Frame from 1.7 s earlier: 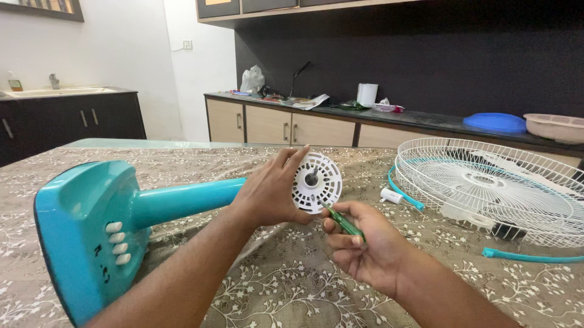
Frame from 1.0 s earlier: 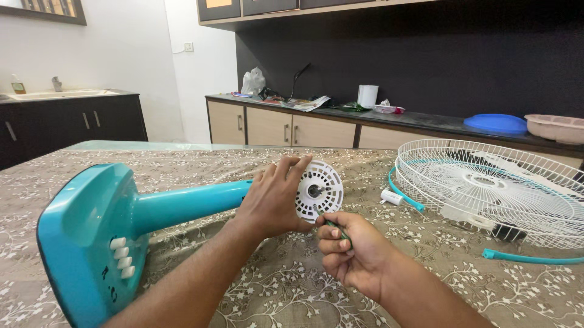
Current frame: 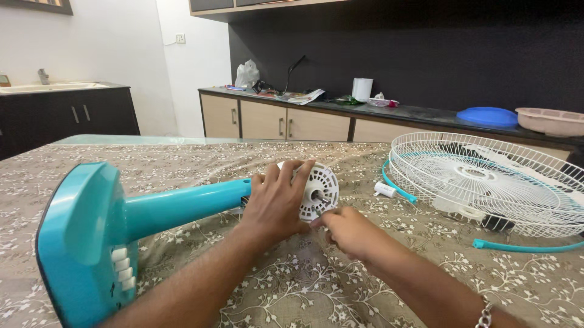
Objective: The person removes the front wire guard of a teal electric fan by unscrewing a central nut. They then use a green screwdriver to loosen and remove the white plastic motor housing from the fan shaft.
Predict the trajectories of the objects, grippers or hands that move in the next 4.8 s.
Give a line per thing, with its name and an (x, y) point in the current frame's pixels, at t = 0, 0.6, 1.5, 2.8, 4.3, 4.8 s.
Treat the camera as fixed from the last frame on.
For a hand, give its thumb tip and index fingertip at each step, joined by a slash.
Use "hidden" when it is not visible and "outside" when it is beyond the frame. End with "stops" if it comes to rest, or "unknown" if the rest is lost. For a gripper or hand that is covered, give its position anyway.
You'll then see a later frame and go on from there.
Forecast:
green screwdriver: (335, 227) (340, 232) (340, 230) (336, 242) (333, 237) (346, 218)
right hand: (323, 215)/(310, 227) (329, 219)/(321, 231) (325, 216)/(310, 217) (324, 220)/(326, 236) (321, 214)/(317, 223) (313, 223)/(326, 230)

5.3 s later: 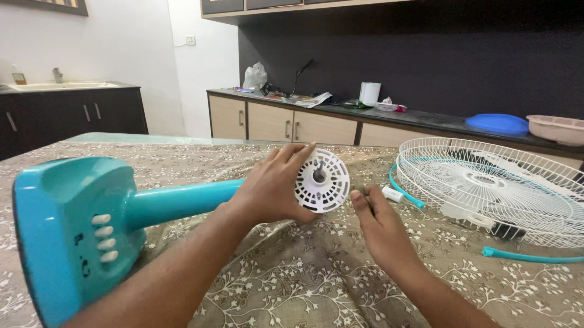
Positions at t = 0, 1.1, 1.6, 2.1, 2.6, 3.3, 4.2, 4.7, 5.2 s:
teal electric fan body with white motor housing: (166, 202) (170, 194) (168, 202) (157, 213) (157, 215) (156, 214) (161, 216) (164, 212) (166, 206)
green screwdriver: (367, 195) (361, 173) (343, 200) (333, 208) (322, 209) (340, 194) (372, 173) (340, 173) (340, 173)
left hand: (316, 219)/(310, 143) (307, 191)/(287, 146) (321, 201)/(288, 139) (320, 225)/(303, 144) (320, 218)/(296, 144) (321, 219)/(295, 146) (319, 223)/(298, 143) (315, 225)/(300, 147) (318, 206)/(269, 145)
right hand: (354, 195)/(354, 206) (352, 174)/(348, 181) (334, 186)/(325, 204) (342, 202)/(333, 226) (329, 209)/(323, 229) (344, 194)/(331, 197) (383, 151)/(378, 170) (367, 139)/(357, 153) (361, 148)/(352, 161)

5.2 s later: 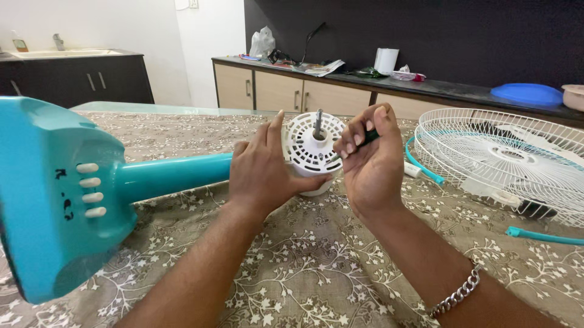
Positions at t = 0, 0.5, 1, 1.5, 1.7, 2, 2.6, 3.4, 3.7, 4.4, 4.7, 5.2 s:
green screwdriver: (358, 142) (355, 144) (340, 135) (334, 136) (330, 140) (337, 137) (333, 135) (332, 138) (330, 129) (357, 217) (355, 200) (353, 202)
left hand: (331, 181)/(277, 111) (330, 189)/(283, 122) (326, 192)/(285, 123) (327, 192)/(285, 123) (328, 192)/(283, 123) (326, 190)/(281, 126) (328, 190)/(297, 112) (324, 188)/(297, 111) (322, 189)/(294, 113) (318, 199)/(307, 114) (320, 200)/(309, 115) (317, 203)/(311, 117)
right hand: (385, 112)/(373, 129) (384, 112)/(370, 128) (320, 134)/(323, 107) (331, 133)/(329, 107) (328, 145)/(323, 112) (336, 133)/(335, 108) (322, 148)/(324, 107) (338, 147)/(328, 122) (327, 142)/(322, 118) (352, 197)/(338, 216) (351, 183)/(342, 195) (343, 183)/(328, 188)

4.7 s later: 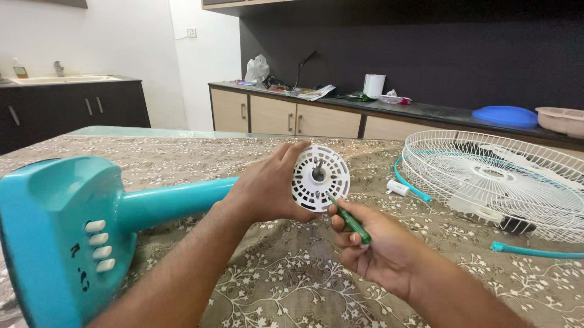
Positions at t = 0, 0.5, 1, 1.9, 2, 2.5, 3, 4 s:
green screwdriver: (348, 219) (345, 221) (347, 230) (329, 216) (327, 215) (354, 231) (347, 236) (360, 227)
left hand: (315, 219)/(303, 140) (312, 222)/(304, 142) (318, 224)/(308, 142) (314, 220)/(310, 145) (316, 223)/(311, 142) (328, 218)/(311, 144) (323, 226)/(315, 152) (318, 227)/(301, 141)
right hand: (343, 203)/(335, 214) (336, 202)/(322, 208) (335, 209)/(328, 212) (324, 207)/(323, 225) (326, 205)/(316, 221) (330, 206)/(328, 208) (328, 210)/(318, 216) (346, 202)/(339, 208)

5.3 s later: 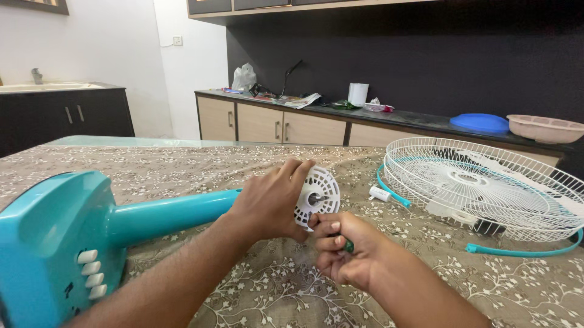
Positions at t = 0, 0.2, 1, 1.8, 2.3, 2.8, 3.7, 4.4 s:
left hand: (303, 243)/(306, 161) (301, 242)/(308, 160) (301, 230)/(303, 153) (305, 248)/(310, 165) (308, 241)/(308, 165) (305, 242)/(300, 155) (302, 238)/(302, 161) (301, 243)/(311, 166)
right hand: (316, 219)/(316, 218) (315, 219)/(312, 223) (313, 212)/(323, 228) (323, 222)/(319, 227) (313, 232)/(324, 244) (327, 216)/(318, 227) (317, 220)/(330, 226) (315, 226)/(333, 229)

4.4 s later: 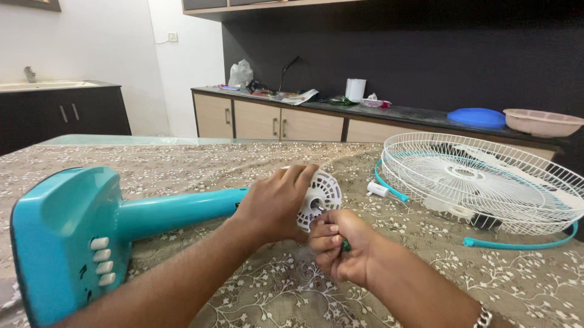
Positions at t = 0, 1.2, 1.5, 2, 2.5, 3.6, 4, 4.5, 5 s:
green screwdriver: (339, 241) (346, 239) (347, 239) (336, 236) (334, 240) (337, 237) (343, 240) (350, 226) (357, 211)
left hand: (303, 240)/(311, 165) (308, 243)/(303, 161) (307, 238)/(300, 158) (305, 237)/(301, 159) (304, 234)/(300, 159) (303, 239)/(304, 160) (303, 236)/(305, 160) (306, 239)/(302, 162) (304, 233)/(296, 154)
right hand: (316, 223)/(333, 226) (317, 223)/(314, 239) (328, 213)/(328, 219) (321, 216)/(324, 220) (319, 219)/(323, 223) (317, 220)/(321, 226) (317, 216)/(331, 221) (308, 228)/(313, 241) (352, 198)/(334, 194)

